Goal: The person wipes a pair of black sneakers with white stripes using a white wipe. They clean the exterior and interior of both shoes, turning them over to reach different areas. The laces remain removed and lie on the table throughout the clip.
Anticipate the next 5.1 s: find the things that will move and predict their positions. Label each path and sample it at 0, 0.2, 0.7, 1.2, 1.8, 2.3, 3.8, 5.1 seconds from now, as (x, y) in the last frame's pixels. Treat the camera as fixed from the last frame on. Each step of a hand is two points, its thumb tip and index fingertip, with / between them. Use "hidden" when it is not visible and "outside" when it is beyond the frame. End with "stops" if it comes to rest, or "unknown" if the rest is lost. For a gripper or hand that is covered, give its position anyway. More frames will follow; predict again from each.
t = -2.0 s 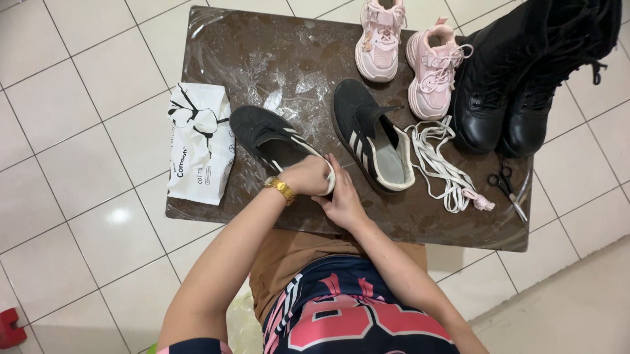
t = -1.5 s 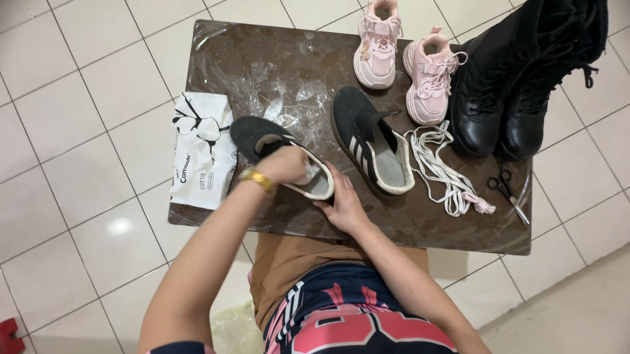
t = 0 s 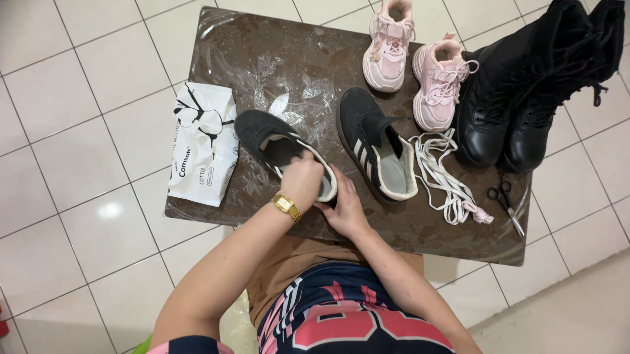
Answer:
black sneaker with white stripes: (285, 154) (285, 159) (287, 156) (288, 155) (287, 158) (289, 152) (303, 180) (303, 180)
left hand: (309, 183)/(309, 176) (305, 171)/(301, 165) (304, 164)/(293, 159) (303, 133)/(285, 123) (330, 184)/(332, 183) (329, 195)/(331, 189) (326, 167)/(336, 162) (331, 179)/(336, 170)
right hand: (318, 205)/(332, 165) (318, 209)/(333, 171) (319, 206)/(334, 169) (319, 202)/(334, 164) (324, 202)/(338, 169) (324, 203)/(338, 167) (343, 179)/(341, 153) (359, 180)/(350, 164)

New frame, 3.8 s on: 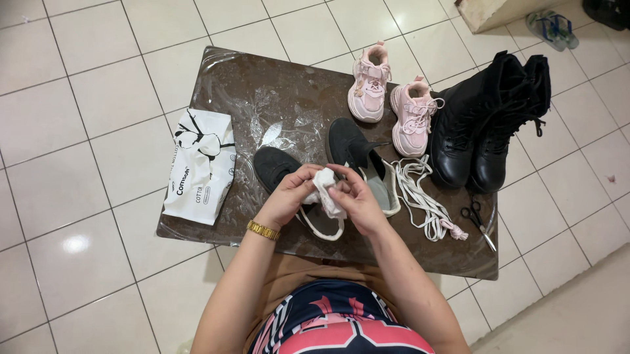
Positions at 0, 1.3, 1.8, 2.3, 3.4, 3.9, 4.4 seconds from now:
white wipe: (326, 192) (327, 181) (317, 200) (329, 191) (284, 175) (296, 169) (258, 171)
left hand: (314, 183)/(324, 179) (321, 192)/(325, 183) (315, 195)/(315, 179) (325, 194)/(326, 183) (276, 186)/(287, 174) (289, 175)/(297, 166) (257, 183)/(263, 173)
right hand: (330, 193)/(328, 171) (344, 195)/(335, 180) (331, 206)/(324, 197) (331, 202)/(333, 191) (299, 216)/(290, 191) stops

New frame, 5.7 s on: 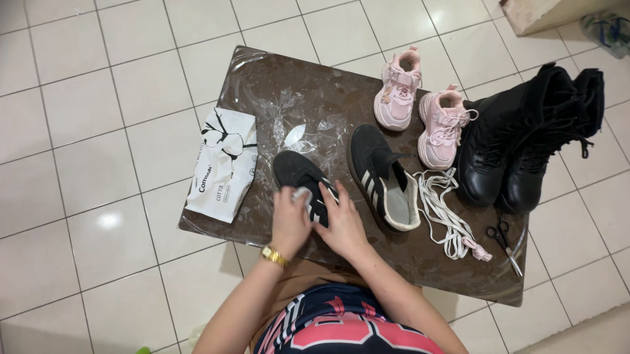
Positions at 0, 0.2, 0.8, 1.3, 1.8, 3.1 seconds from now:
white wipe: (301, 195) (318, 217) (303, 180) (327, 191) (324, 172) (295, 187)
left hand: (303, 205)/(309, 190) (313, 219)/(319, 206) (306, 186)/(305, 175) (329, 203)/(336, 195) (325, 186)/(333, 178) (298, 201)/(305, 183)
right hand: (316, 222)/(324, 180) (316, 225)/(324, 179) (317, 222)/(328, 178) (321, 220)/(336, 176) (337, 209)/(357, 184) (347, 222)/(359, 219)

